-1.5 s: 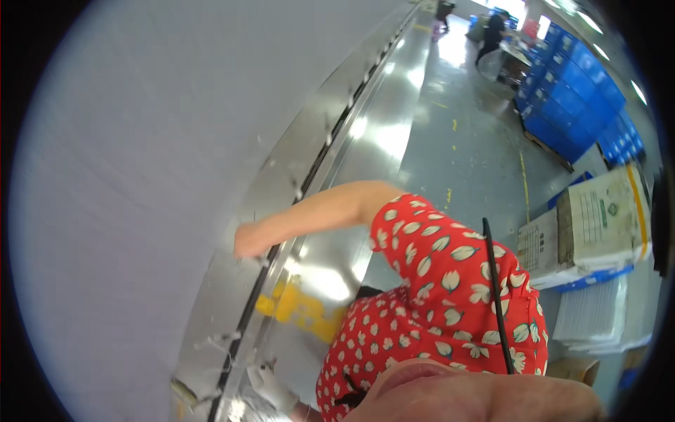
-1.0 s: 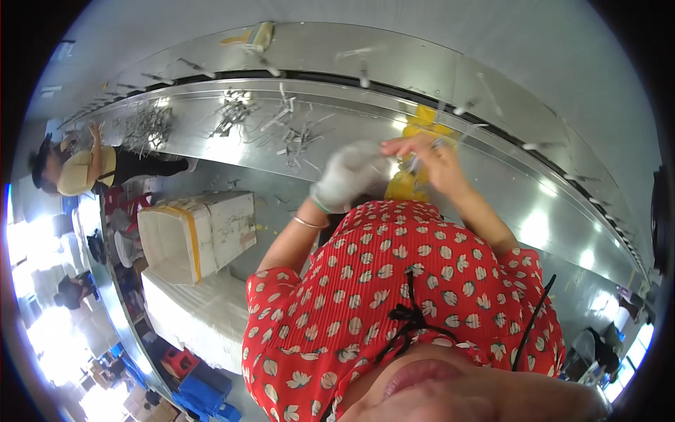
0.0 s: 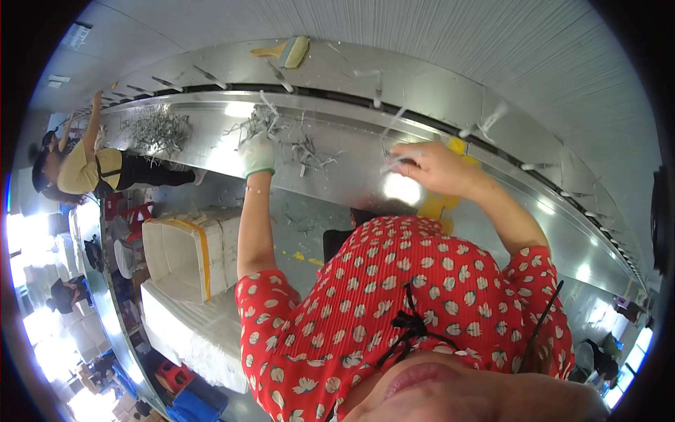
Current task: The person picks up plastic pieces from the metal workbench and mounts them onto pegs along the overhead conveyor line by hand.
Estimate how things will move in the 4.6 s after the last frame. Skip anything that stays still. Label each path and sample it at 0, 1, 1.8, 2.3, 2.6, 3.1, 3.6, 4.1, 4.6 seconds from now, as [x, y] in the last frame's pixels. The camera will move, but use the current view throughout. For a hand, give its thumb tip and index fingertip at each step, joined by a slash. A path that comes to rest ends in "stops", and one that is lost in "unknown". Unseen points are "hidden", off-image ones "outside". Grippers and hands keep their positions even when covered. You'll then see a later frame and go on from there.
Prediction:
bent gray plastic piece: [391, 158] [460, 69] hidden hidden hidden hidden hidden hidden hidden
bent gray plastic piece: hidden hidden [429, 150] [389, 33] [422, 41] [478, 82] [556, 125] stops
bent gray plastic piece: hidden hidden hidden hidden hidden hidden hidden [368, 148] [387, 104]
left hand: [268, 139]/[265, 132] [337, 126]/[345, 122] [283, 148]/[283, 140] [287, 138]/[285, 133] [284, 126]/[279, 124] [289, 121]/[288, 119] [298, 135]/[299, 130] [289, 147]/[287, 140] [289, 145]/[285, 134]
right hand: [399, 167]/[392, 155] [423, 89]/[425, 91] [418, 181]/[414, 179] [397, 62]/[399, 59] [431, 67]/[435, 65] [492, 106]/[491, 107] [403, 160]/[404, 159] [380, 148]/[374, 153] [392, 127]/[395, 134]

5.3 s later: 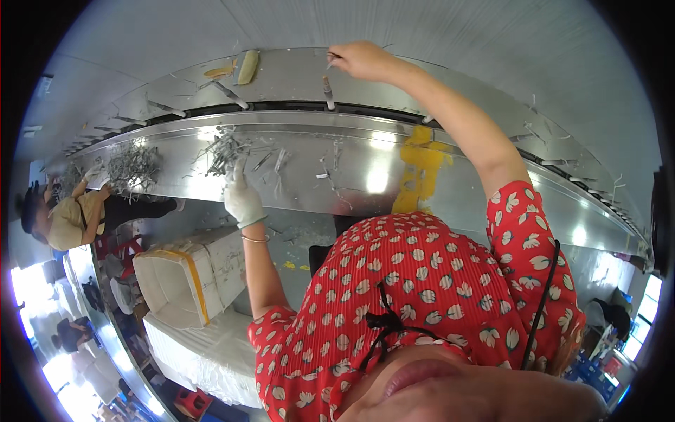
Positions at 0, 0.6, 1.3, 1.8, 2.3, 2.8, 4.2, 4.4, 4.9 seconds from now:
bent gray plastic piece: [330, 60] [444, 84] hidden hidden hidden hidden hidden hidden hidden
bent gray plastic piece: hidden hidden [367, 161] [330, 151] [277, 56] [361, 84] hidden hidden hidden
bunch of gray plastic pieces: hidden hidden [273, 182] [266, 158] [268, 166] [248, 162] [264, 177] [269, 181] [268, 194]
bent gray plastic piece: hidden hidden hidden hidden hidden hidden [335, 139] [260, 57] [264, 55]
left hand: [242, 179]/[243, 162] [251, 152]/[236, 136] [344, 195]/[344, 175] [278, 162]/[273, 155] [268, 167]/[271, 153] [243, 168]/[241, 152] [266, 161]/[270, 160] [274, 167]/[276, 165] [275, 193]/[275, 186]
right hand: [331, 66]/[333, 64] [411, 108]/[411, 106] [357, 171]/[352, 165] [329, 166]/[328, 155] [291, 68]/[293, 64] [377, 86]/[376, 86] [333, 143]/[333, 135] [267, 67]/[269, 61] [264, 58]/[267, 55]

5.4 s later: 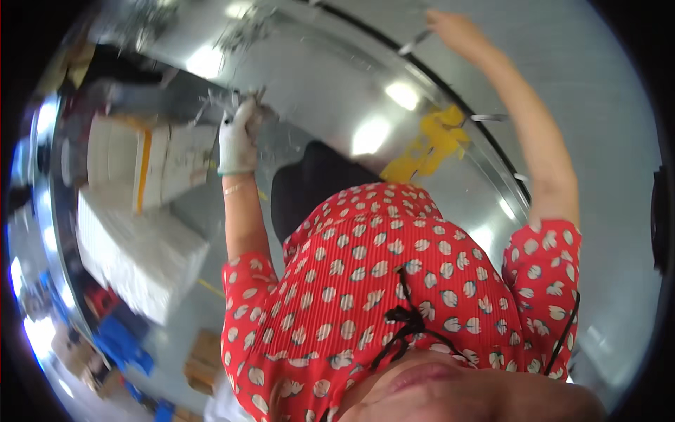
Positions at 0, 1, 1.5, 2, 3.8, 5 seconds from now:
bunch of gray plastic pieces: [238, 104] [338, 116] [323, 62] [318, 64] hidden hidden
left hand: [250, 106]/[254, 97] [343, 135]/[342, 107] [342, 52]/[345, 32] [310, 48]/[324, 35] [300, 33]/[304, 27] [239, 44]/[234, 27]
right hand: [429, 27]/[431, 23] [343, 127]/[345, 122] outside outside [416, 53]/[402, 51] outside

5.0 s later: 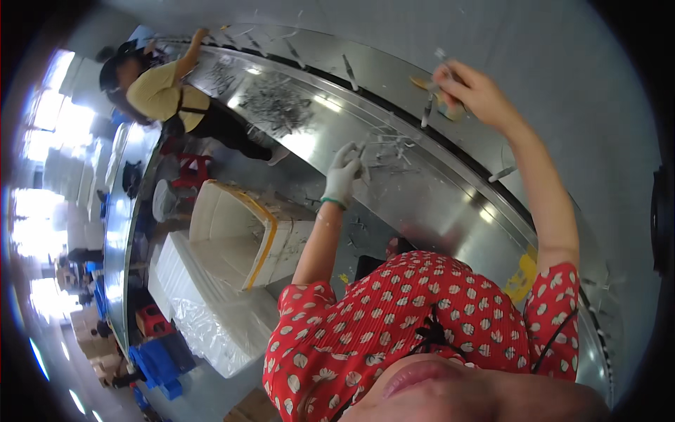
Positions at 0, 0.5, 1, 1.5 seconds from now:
bent gray plastic piece: [443, 72] [410, 72] [485, 128] [540, 198]
bent gray plastic piece: [362, 151] [370, 167] [408, 174] [464, 184]
left hand: [358, 160]/[354, 144] [366, 186]/[362, 169] [399, 195]/[394, 177] [448, 205]/[451, 202]
right hand: [442, 84]/[439, 83] [417, 84]/[419, 82] [486, 134]/[486, 136] [547, 199]/[549, 199]

